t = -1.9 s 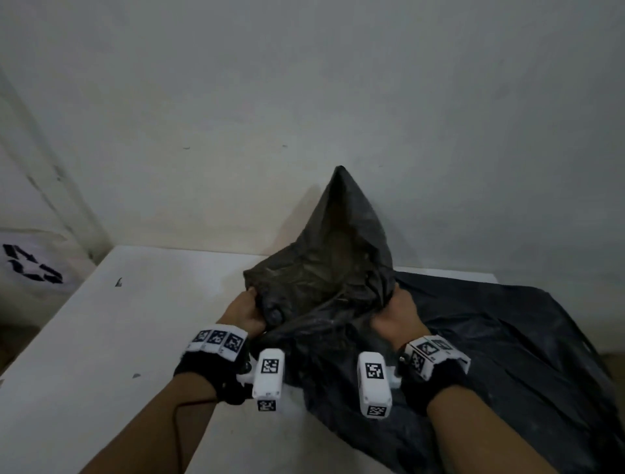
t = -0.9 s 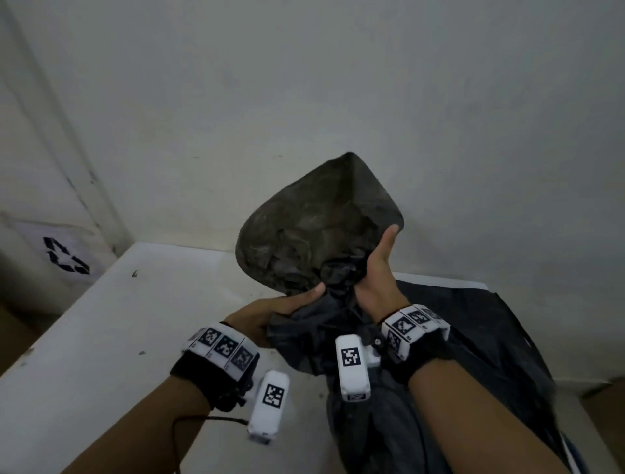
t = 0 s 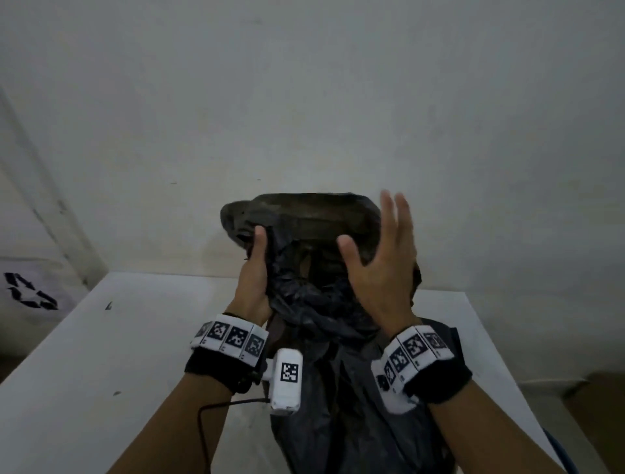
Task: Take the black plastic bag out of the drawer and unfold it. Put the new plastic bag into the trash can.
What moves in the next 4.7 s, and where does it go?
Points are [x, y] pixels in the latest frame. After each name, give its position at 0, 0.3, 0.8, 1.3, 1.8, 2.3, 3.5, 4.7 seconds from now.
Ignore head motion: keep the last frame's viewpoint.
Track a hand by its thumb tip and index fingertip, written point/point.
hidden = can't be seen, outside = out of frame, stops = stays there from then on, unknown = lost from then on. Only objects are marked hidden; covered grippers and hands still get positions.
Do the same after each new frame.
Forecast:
black plastic bag: [327, 313] [342, 322] [322, 327] [291, 308] [325, 325] [331, 327] outside outside
left hand: [265, 223]/[288, 232] [275, 241]/[302, 255] [258, 236]/[285, 248] [157, 198]/[232, 207] [264, 282]/[273, 313] [217, 241]/[271, 237] outside outside
right hand: [348, 231]/[389, 190] [352, 269]/[379, 218] [355, 265]/[401, 216] [370, 216]/[338, 230] [378, 214]/[338, 224] [441, 254]/[388, 256] outside outside

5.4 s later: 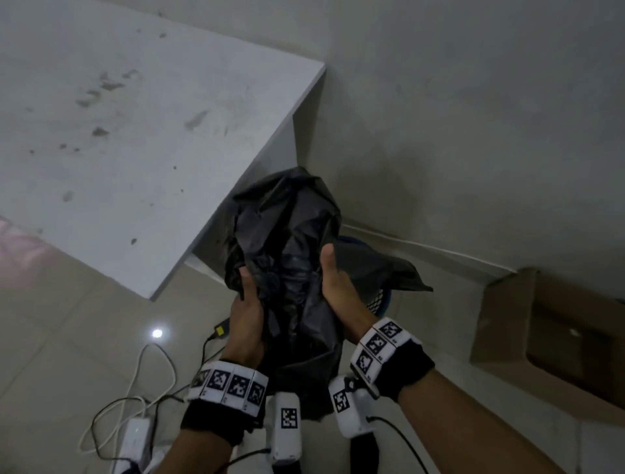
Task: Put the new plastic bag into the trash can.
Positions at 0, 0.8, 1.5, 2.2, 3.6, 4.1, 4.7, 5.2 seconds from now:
black plastic bag: [291, 279] [335, 279] [341, 293] [347, 295] [341, 288] [343, 312] [339, 300] [327, 291]
blue mesh trash can: [371, 293] [371, 293] [371, 293] [371, 293] [371, 293] [371, 293] [371, 293] [333, 382]
left hand: [245, 262]/[267, 270] [302, 265]/[286, 253] [322, 286]/[319, 274] [326, 279]/[317, 282] [288, 274]/[283, 268] [301, 307]/[300, 301] [294, 300]/[282, 292] [347, 329]/[328, 327]
right hand: [320, 243]/[305, 285] [350, 276]/[356, 258] [348, 292]/[359, 307] [372, 282]/[383, 289] [380, 283]/[387, 286] [400, 305]/[393, 305] [397, 287]/[391, 287] [393, 287]/[387, 286]

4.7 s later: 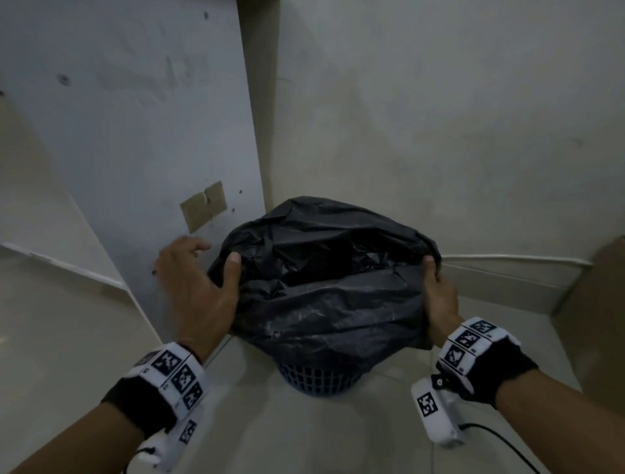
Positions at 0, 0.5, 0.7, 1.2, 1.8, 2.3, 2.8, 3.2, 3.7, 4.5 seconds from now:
black plastic bag: [327, 281] [303, 270] [323, 271] [313, 256] [302, 259] [309, 268] [303, 270] [302, 276] [304, 286] [303, 294]
blue mesh trash can: [320, 377] [319, 372] [325, 378] [310, 346] [314, 353] [317, 358] [308, 367] [308, 367] [308, 367] hidden
left hand: [232, 254]/[208, 248] [349, 325]/[309, 333] [324, 344]/[289, 336] [250, 278]/[254, 251] [326, 310]/[294, 314] [261, 317]/[256, 300] [240, 279]/[244, 300] [217, 276]/[242, 299] [217, 323]/[227, 331] [286, 398]/[289, 393]
right hand: [428, 255]/[415, 274] [420, 254]/[407, 274] [415, 269]/[415, 274] [376, 264]/[388, 270] [390, 288]/[382, 286] [400, 259]/[399, 265] [383, 250]/[378, 246] [404, 248]/[393, 262] [376, 322]/[371, 318] [367, 353]/[362, 351]

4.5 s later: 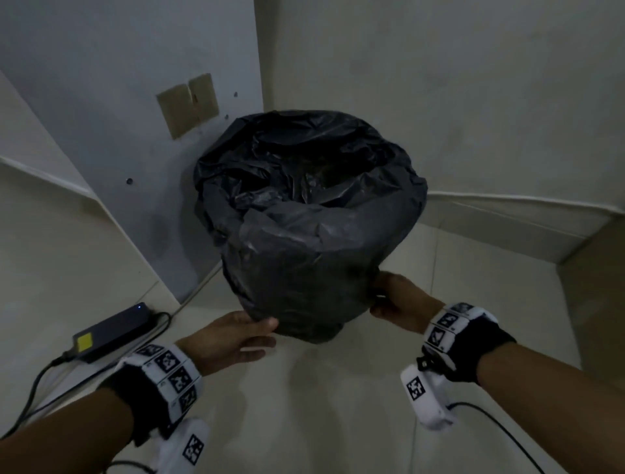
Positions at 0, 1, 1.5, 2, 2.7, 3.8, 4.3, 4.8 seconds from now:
black plastic bag: [307, 220] [303, 221] [265, 220] [335, 218] [330, 222] [327, 222] [314, 216] [309, 217]
left hand: [284, 327]/[286, 321] [231, 246]/[192, 209] [392, 265]/[354, 244] [303, 236]/[304, 227] [361, 252]/[333, 230] [301, 207]/[291, 221] [350, 225]/[306, 251] [340, 225]/[327, 214]
right hand: [370, 287]/[366, 285] [401, 192]/[394, 208] [424, 218]/[410, 265] [428, 219]/[410, 236] [397, 291]/[385, 300] [434, 243]/[432, 248] [390, 253]/[379, 257] [367, 305]/[371, 312]

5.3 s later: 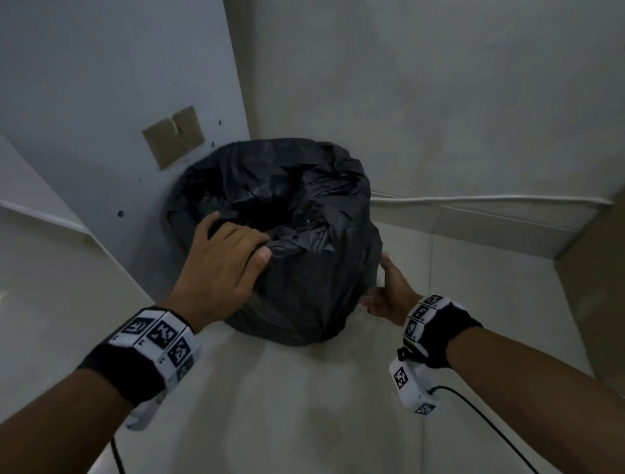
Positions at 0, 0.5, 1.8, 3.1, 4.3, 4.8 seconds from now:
black plastic bag: [281, 237] [277, 243] [291, 261] [285, 214] [310, 207] [315, 205]
left hand: [263, 245]/[264, 247] [321, 256]/[300, 240] [272, 264]/[253, 255] [276, 217]/[267, 224] unknown
right hand: [378, 254]/[357, 273] [357, 338]/[356, 329] [372, 243]/[363, 249] [305, 209]/[287, 210] [336, 241]/[323, 236] [343, 207]/[322, 211]

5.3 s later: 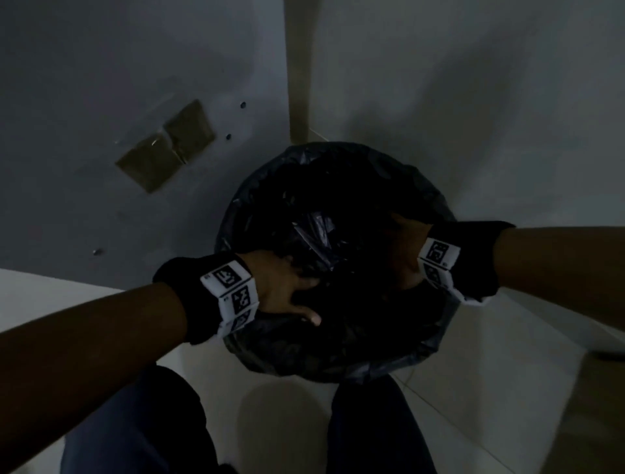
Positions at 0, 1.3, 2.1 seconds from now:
black plastic bag: [334, 262] [345, 252] [398, 254]
left hand: [314, 322]/[318, 279] [244, 184]/[243, 182] unknown
right hand: [382, 283]/[373, 249] [417, 238]/[433, 221] outside

